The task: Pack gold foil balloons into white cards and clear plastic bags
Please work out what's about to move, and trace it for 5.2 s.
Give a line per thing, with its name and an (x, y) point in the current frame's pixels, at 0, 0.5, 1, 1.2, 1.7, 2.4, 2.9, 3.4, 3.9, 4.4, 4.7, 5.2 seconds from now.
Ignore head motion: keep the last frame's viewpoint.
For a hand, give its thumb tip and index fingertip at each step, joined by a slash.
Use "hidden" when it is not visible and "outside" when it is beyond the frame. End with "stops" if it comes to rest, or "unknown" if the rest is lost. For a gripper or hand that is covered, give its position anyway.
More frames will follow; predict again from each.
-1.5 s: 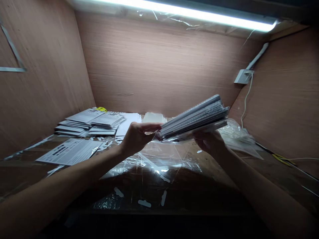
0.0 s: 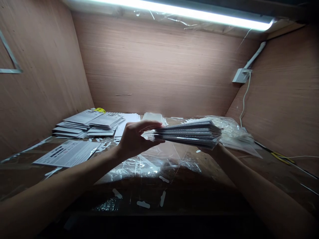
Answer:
stack of white printed cards: (188, 133) (186, 135) (178, 142) (171, 134) (164, 127) (161, 127) (158, 123) (155, 121) (157, 122) (156, 118) (155, 122) (156, 118)
clear plastic bag: hidden hidden hidden hidden (142, 110) (140, 104) (138, 102) (137, 102) (138, 104) (142, 106) (147, 113) (149, 112)
left hand: (164, 144)/(162, 126) (166, 144)/(163, 132) (158, 137)/(166, 132) (153, 131)/(160, 124) (148, 124)/(163, 118) (151, 114)/(149, 104) (161, 123)/(157, 120) (158, 121)/(156, 115) (160, 122)/(156, 118) (166, 134)/(162, 128) (158, 121)/(154, 118) (162, 130)/(158, 123)
right hand: (192, 131)/(194, 128) (192, 134)/(192, 130) (180, 139)/(177, 122) (180, 139)/(191, 111) (174, 132)/(171, 132) (172, 136)/(167, 135) (173, 134)/(165, 136) (171, 136)/(164, 142) (170, 137)/(162, 141) (171, 134)/(164, 139) stops

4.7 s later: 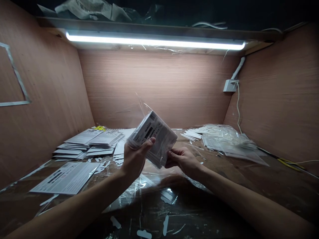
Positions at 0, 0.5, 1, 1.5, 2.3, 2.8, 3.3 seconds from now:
stack of white printed cards: (153, 138) (154, 135) (157, 142) (156, 145) (153, 140) (154, 136) (153, 135)
clear plastic bag: (145, 130) (146, 129) (154, 141) (153, 143) (144, 135) (152, 136) (153, 136)
left hand: (155, 139)/(151, 135) (159, 147)/(156, 139) (144, 130)/(144, 132) (138, 127)/(138, 130) (152, 137)/(151, 135) (163, 149)/(160, 143) (162, 148)/(159, 142)
right hand: (169, 151)/(163, 157) (169, 151)/(165, 155) (171, 148)/(170, 152) (173, 150)/(167, 147) (168, 154)/(163, 162) (170, 150)/(166, 155) (169, 150)/(165, 152)

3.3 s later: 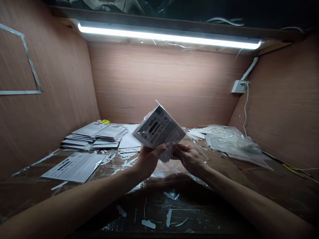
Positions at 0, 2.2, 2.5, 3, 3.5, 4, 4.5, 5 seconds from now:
stack of white printed cards: (159, 131) (158, 140) (165, 142) (163, 143) (164, 147) (162, 148) (163, 149) (159, 153)
clear plastic bag: (159, 133) (163, 149) (166, 152) (165, 155) (167, 158) (166, 159) (168, 157) (162, 163)
left hand: (169, 145)/(166, 139) (159, 142)/(158, 144) (163, 147)/(166, 144) (162, 144)/(162, 146) (164, 147)/(167, 148) (164, 146)/(166, 148) (161, 142)/(158, 148) (157, 185)/(170, 186)
right hand: (175, 147)/(169, 149) (189, 144)/(181, 140) (181, 150)/(173, 141) (182, 174)/(175, 137) (179, 161)/(170, 148) (178, 160)/(173, 152) (182, 153)/(179, 155) (176, 165)/(173, 168)

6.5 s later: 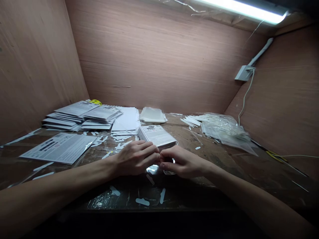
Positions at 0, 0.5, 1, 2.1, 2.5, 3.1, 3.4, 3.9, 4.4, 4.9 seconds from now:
stack of white printed cards: (157, 137) (157, 137) (157, 137) (157, 137) (157, 137) (157, 137) (157, 137) (157, 137) (166, 142) (161, 136)
clear plastic bag: (157, 145) (157, 147) (161, 147) (168, 151) (168, 151) (168, 151) (168, 151) (168, 151) (169, 152) (162, 145)
left hand: (158, 160)/(157, 161) (158, 158)/(156, 160) (156, 163)/(157, 163) (153, 172)/(155, 179) (151, 183)/(174, 167) (153, 195)/(178, 178) (141, 157)/(165, 153) (153, 156)/(168, 155) (151, 152)/(166, 146) (155, 144)/(158, 130)
right hand: (161, 167)/(165, 169) (177, 136)/(177, 140) (184, 144)/(179, 138) (190, 129)/(189, 124) (170, 146)/(165, 140) (170, 142)/(164, 138) (180, 133)/(173, 128) (195, 134)/(183, 126) (179, 141)/(171, 134) (172, 143)/(168, 125)

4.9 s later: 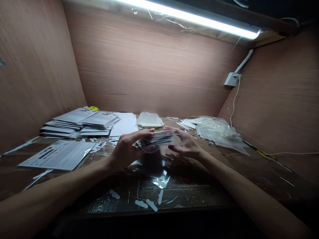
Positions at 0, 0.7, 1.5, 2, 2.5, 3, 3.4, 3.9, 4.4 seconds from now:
stack of white printed cards: (157, 139) (159, 141) (159, 144) (157, 144) (156, 145) (155, 145) (157, 146) (164, 139) (194, 125)
clear plastic bag: (157, 147) (159, 147) (159, 146) (157, 146) (156, 147) (155, 146) (157, 146) (164, 140) (194, 125)
left hand: (152, 147)/(155, 135) (152, 148)/(156, 144) (148, 140)/(153, 146) (147, 143)/(146, 151) (147, 152)/(141, 145) (145, 150)/(142, 147) (151, 152)/(147, 153) (150, 146)/(151, 146) (143, 142)/(144, 143)
right hand: (168, 146)/(164, 129) (170, 146)/(171, 140) (174, 135)/(172, 137) (172, 137)/(171, 139) (171, 144)/(171, 143) (174, 143)/(168, 145) (159, 145)/(163, 140) (174, 132)/(174, 129) (191, 128)/(193, 121)

